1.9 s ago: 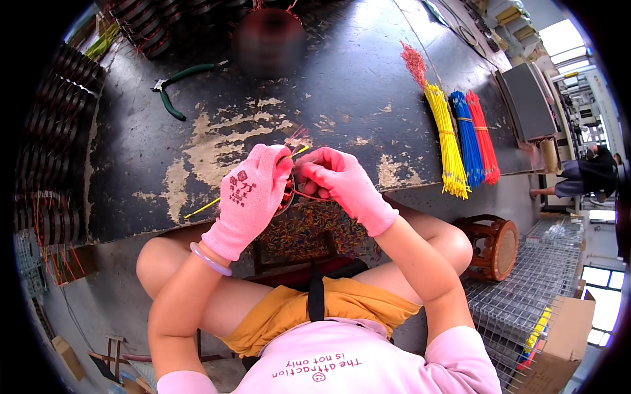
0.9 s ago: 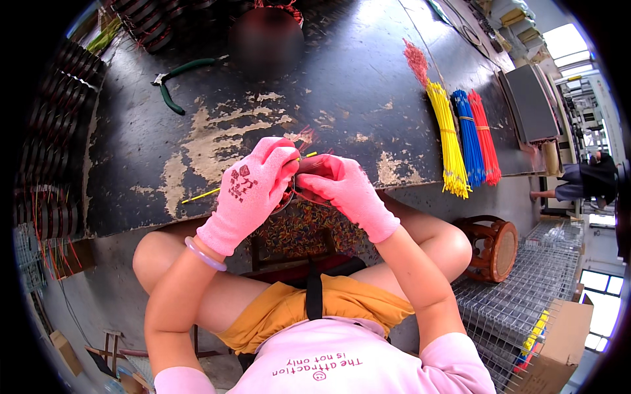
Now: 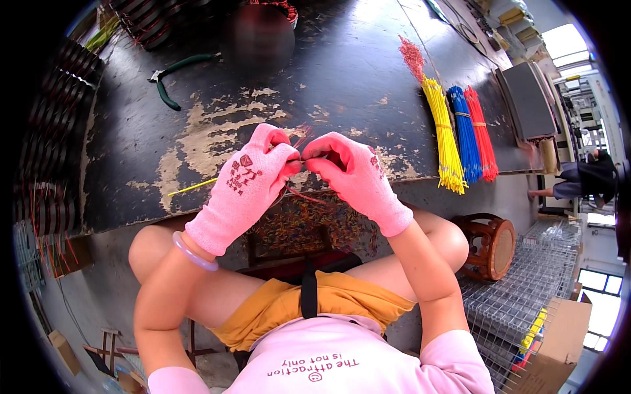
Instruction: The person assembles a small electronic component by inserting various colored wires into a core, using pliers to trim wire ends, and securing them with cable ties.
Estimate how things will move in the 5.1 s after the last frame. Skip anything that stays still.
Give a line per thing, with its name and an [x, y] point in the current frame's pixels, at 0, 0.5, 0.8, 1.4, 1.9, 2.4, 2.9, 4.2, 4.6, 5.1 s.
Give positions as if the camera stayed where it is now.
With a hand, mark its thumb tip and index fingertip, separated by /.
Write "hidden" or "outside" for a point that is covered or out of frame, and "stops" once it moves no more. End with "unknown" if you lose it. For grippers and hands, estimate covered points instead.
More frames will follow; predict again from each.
yellow lead wire: [242, 174] [256, 176] stops
left hand: [288, 170]/[290, 156] [295, 175]/[298, 165] [298, 175]/[300, 163] [297, 175]/[299, 167] [296, 174]/[299, 164] [296, 176]/[299, 166] [297, 178]/[300, 168] [292, 180]/[301, 167] [293, 177]/[300, 166] [299, 181]/[302, 171]
right hand: [311, 163]/[307, 153] [314, 164]/[314, 158] [319, 176]/[315, 151] [316, 176]/[312, 178] [308, 163]/[309, 165] [314, 170]/[308, 184] [348, 161]/[351, 169] [312, 179]/[320, 164] [319, 179]/[328, 174] [328, 166]/[330, 169]

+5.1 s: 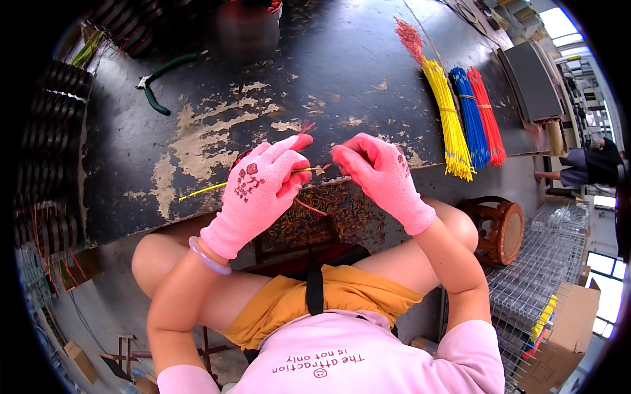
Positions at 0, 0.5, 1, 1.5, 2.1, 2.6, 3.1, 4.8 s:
blue lead wire: hidden hidden hidden [461, 125] [254, 215] [240, 173] [234, 168] [243, 174]
left hand: [298, 177]/[300, 166] [276, 162]/[283, 146] [264, 154]/[271, 131] [261, 153]/[270, 132] [320, 197]/[350, 185] [276, 154]/[282, 135] [289, 163]/[293, 151] [300, 171]/[302, 160]
right hand: [327, 160]/[330, 162] [300, 172]/[311, 170] [483, 158]/[480, 175] [467, 164]/[462, 171] [392, 208]/[386, 210] [297, 156]/[295, 153] [316, 158]/[313, 149] [318, 162]/[328, 148]

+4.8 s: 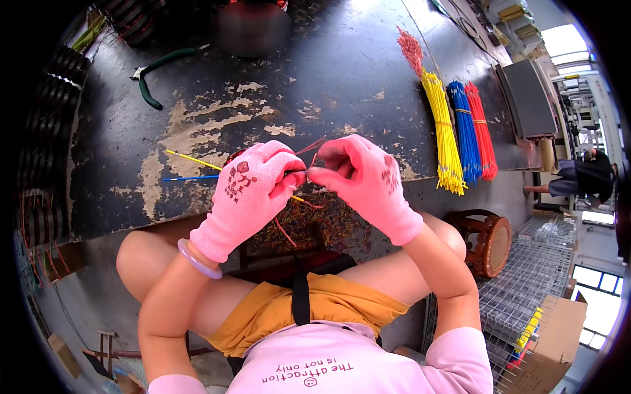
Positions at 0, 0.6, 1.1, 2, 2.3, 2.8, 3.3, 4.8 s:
stator core with copper windings: [252, 173] [252, 173] [252, 173] [252, 173] [252, 173] [252, 173] [264, 183] hidden
left hand: [294, 178]/[296, 167] [297, 178]/[300, 168] [296, 179]/[300, 169] [298, 181]/[302, 173] [296, 181]/[301, 171] [296, 183]/[303, 176] [264, 163]/[281, 150] unknown
right hand: [313, 170]/[324, 155] [312, 171]/[309, 179] [312, 176]/[323, 163] [318, 184]/[327, 170] [318, 188]/[316, 188] [359, 163]/[355, 167] [301, 170]/[306, 176] [483, 157]/[487, 158]

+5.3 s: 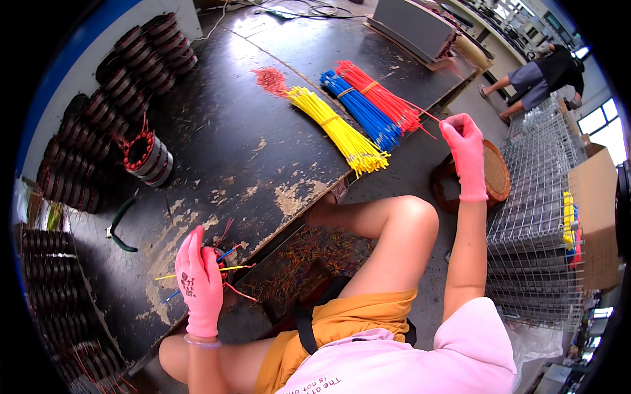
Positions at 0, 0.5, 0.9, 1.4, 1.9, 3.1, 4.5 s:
yellow lead wire: [200, 272] [212, 264] stops
red lead wire: [399, 98] [182, 307] [166, 293] [179, 274] [191, 269] stops
left hand: [207, 253]/[199, 231] [217, 287]/[207, 278] [200, 267]/[187, 256] [201, 250]/[196, 234] [208, 249]/[201, 235] [230, 248]/[225, 240] [229, 247]/[226, 242]
right hand: [440, 123]/[441, 126] [286, 372]/[281, 337] [235, 392]/[236, 362] [240, 246]/[255, 235] [226, 240]/[224, 235] [230, 228]/[233, 230] [237, 241]/[230, 225]

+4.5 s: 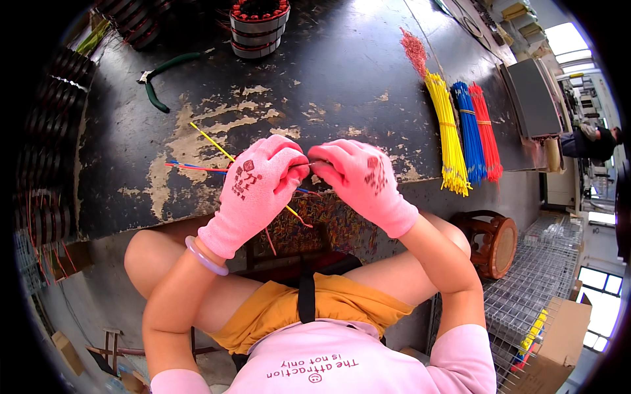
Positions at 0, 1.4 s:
right hand: [309, 171]/[314, 151] [319, 166]/[318, 180]

